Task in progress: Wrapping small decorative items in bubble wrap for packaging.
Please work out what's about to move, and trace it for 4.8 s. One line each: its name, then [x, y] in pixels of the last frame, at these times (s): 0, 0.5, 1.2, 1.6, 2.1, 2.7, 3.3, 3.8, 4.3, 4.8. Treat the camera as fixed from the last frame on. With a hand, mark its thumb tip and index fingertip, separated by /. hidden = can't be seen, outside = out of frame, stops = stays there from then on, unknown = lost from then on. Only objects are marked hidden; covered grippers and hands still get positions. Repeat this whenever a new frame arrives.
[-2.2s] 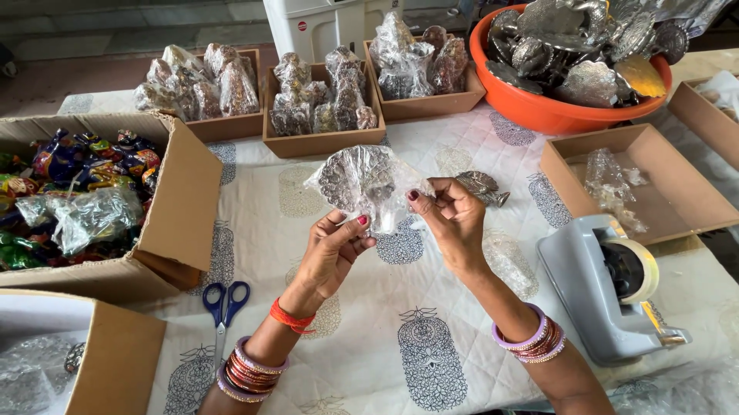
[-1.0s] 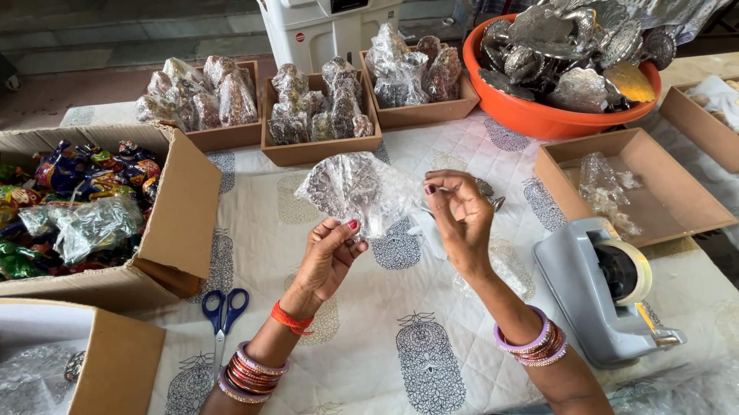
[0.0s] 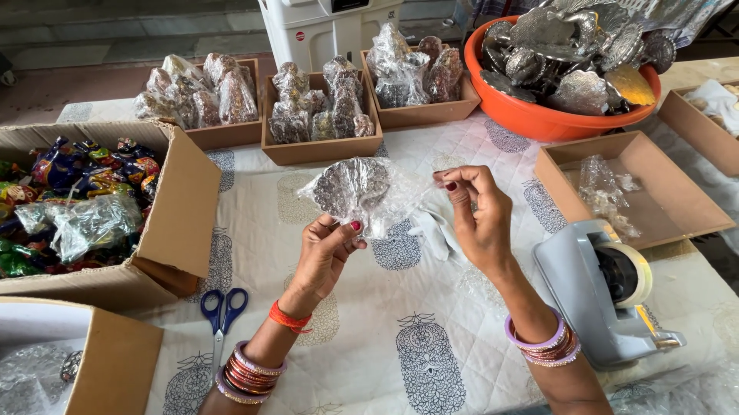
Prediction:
silver peacock ornament in clear plastic wrap: [356, 193] [359, 192] [356, 191] [359, 191] [362, 195] [365, 191] [342, 175] [348, 176] [356, 205] [341, 223]
left hand: [353, 226]/[347, 227] [355, 225]/[348, 226] [360, 222]/[359, 215] [368, 222]/[369, 217] [379, 225]/[371, 218] [373, 222]/[363, 217] [351, 212]/[351, 206] [352, 213]/[354, 204] [365, 223]/[352, 216] [358, 228]/[349, 213]
right hand: [451, 181]/[449, 177] [452, 187]/[449, 179] [397, 223]/[403, 207] [386, 225]/[389, 216] [378, 223]/[386, 216] [377, 237]/[375, 223] [412, 207]/[412, 185] [378, 225]/[376, 207] [353, 227]/[345, 187] [346, 222]/[344, 213]

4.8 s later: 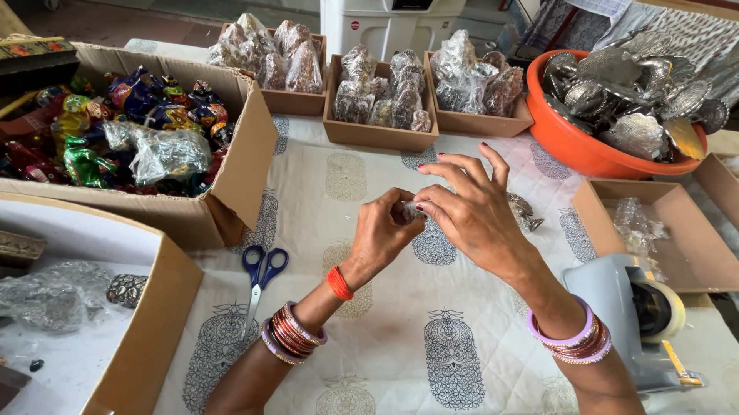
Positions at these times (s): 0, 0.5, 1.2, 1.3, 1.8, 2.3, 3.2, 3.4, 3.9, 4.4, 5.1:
silver peacock ornament in clear plastic wrap: [409, 210] [432, 190] [447, 184] [452, 187] [449, 184] [455, 189] [439, 195] [445, 196] [436, 195] [427, 201] [433, 201]
left hand: [420, 220]/[413, 203] [405, 212]/[403, 188] [424, 214]/[422, 201] [425, 215]/[423, 202] [425, 212]/[425, 204] [421, 211]/[429, 204] [415, 216]/[404, 203] [424, 221]/[415, 207] [420, 221]/[411, 199] [409, 226]/[425, 221] [405, 218]/[418, 204]
right hand: [421, 209]/[421, 200] [412, 222]/[409, 217] [437, 213]/[428, 209] [444, 211]/[431, 207] [445, 223]/[438, 201] [477, 218]/[476, 174] [435, 225]/[442, 205] [437, 223]/[447, 203] [432, 243]/[441, 205] [454, 231]/[464, 209] [437, 232]/[453, 218]

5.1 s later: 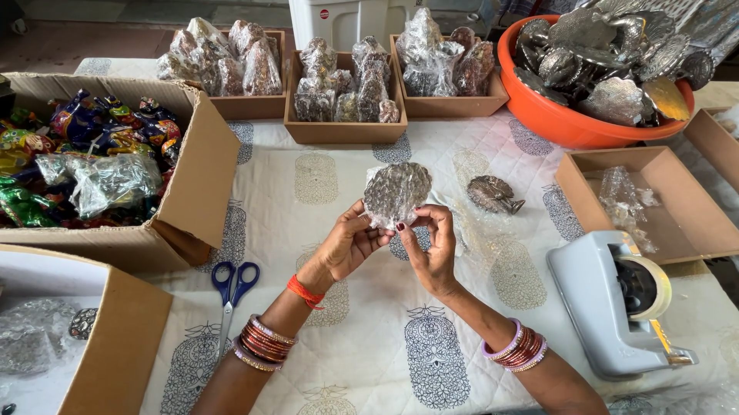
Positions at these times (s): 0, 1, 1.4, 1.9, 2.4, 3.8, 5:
silver peacock ornament in clear plastic wrap: [396, 196] [426, 222] [427, 215] [409, 200] [409, 198] [400, 205] [382, 214]
left hand: [371, 217]/[383, 200] [388, 229]/[382, 219] [398, 236]/[386, 230] [396, 235]/[370, 203] [394, 233]/[384, 208] [395, 233]/[374, 213] [355, 201]/[353, 196]
right hand: [402, 229]/[417, 212] [405, 233]/[410, 205] [412, 227]/[409, 199] [407, 229]/[416, 243] [409, 224]/[409, 218] [402, 227]/[402, 218] [391, 240]/[391, 223]

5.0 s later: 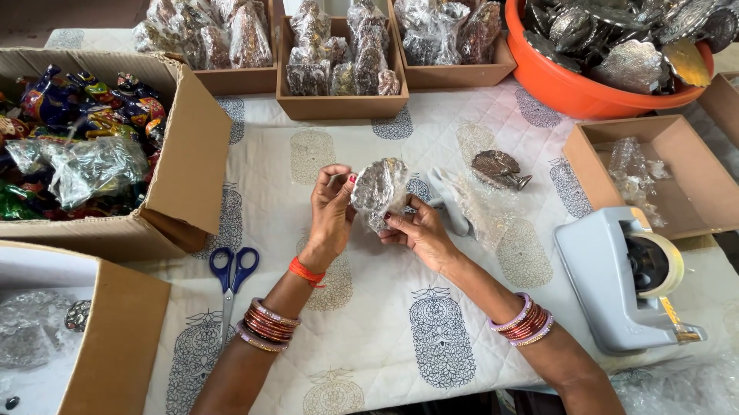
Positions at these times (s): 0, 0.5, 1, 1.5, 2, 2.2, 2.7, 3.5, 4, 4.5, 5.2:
silver peacock ornament in clear plastic wrap: [381, 193] [388, 183] [395, 171] [404, 169] [403, 177] [404, 178] [404, 183] [396, 171] [396, 166] [395, 165] [392, 162]
left hand: [351, 180]/[350, 174] [358, 194]/[360, 166] [396, 208]/[358, 148] [407, 214]/[368, 146] [402, 217]/[373, 150] [400, 217]/[374, 152] [392, 215]/[378, 159] [386, 206]/[362, 143] [396, 208]/[367, 138] [391, 204]/[368, 137] [381, 197]/[353, 140]
right hand: [391, 220]/[390, 202] [400, 208]/[404, 200] [411, 201]/[419, 194] [412, 194]/[418, 176] [414, 199]/[415, 191] [416, 199]/[414, 193] [420, 207]/[418, 202] [437, 195]/[426, 192] [427, 199]/[399, 191] [415, 191]/[399, 184] [460, 162]/[460, 144]

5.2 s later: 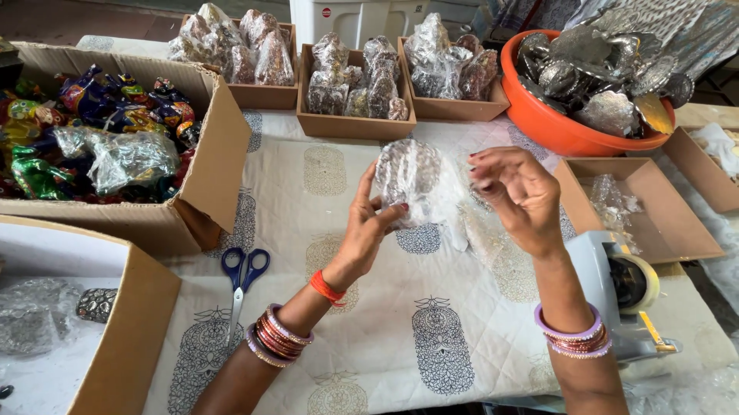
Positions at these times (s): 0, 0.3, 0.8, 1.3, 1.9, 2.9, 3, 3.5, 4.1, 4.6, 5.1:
silver peacock ornament in clear plastic wrap: [413, 181] [405, 171] [418, 178] [418, 189] [413, 206] [391, 204] [391, 200] [406, 185] [412, 192] [413, 192] [400, 176]
left hand: [401, 211]/[379, 160] [403, 205]/[376, 154] [414, 211]/[392, 164] [406, 210]/[385, 159] [411, 224]/[408, 172] [378, 210]/[399, 222] [377, 209]/[401, 223] [387, 191]/[404, 194] [390, 196]/[408, 200] [400, 205]/[410, 209] [383, 187]/[386, 193]
right hand: [483, 181]/[483, 166] [475, 225]/[461, 203] [479, 208]/[447, 170] [488, 191]/[431, 184] [495, 204]/[440, 177] [427, 227]/[419, 201] [427, 225]/[418, 198] [456, 196]/[441, 184] [478, 194]/[462, 168] [478, 173]/[459, 169] [461, 161]/[450, 165]

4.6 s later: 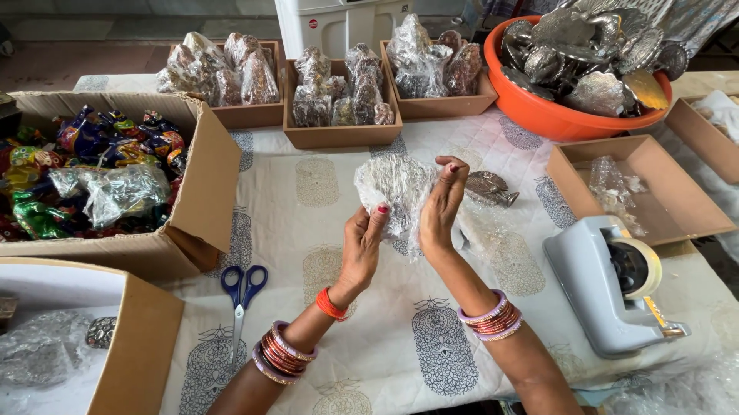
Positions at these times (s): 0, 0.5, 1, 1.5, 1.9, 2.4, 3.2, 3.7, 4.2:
silver peacock ornament in clear plastic wrap: [393, 194] [377, 180] [364, 187] [350, 172] [355, 166] [351, 168] [351, 176] [364, 180] [371, 189]
left hand: [380, 209]/[393, 211] [361, 192]/[366, 197] [344, 184]/[354, 194] [328, 182]/[333, 186] [342, 181]/[334, 194] [340, 178]/[330, 189] [338, 180]/[318, 162] [351, 195]/[364, 196] [378, 205]/[373, 202]
right hand: [455, 167]/[438, 165] [437, 157]/[428, 163] [413, 190]/[410, 183] [475, 171]/[457, 148] [426, 165]/[412, 140] [425, 175]/[414, 146] [428, 187]/[426, 161] [405, 200]/[400, 170] [431, 200]/[419, 173]

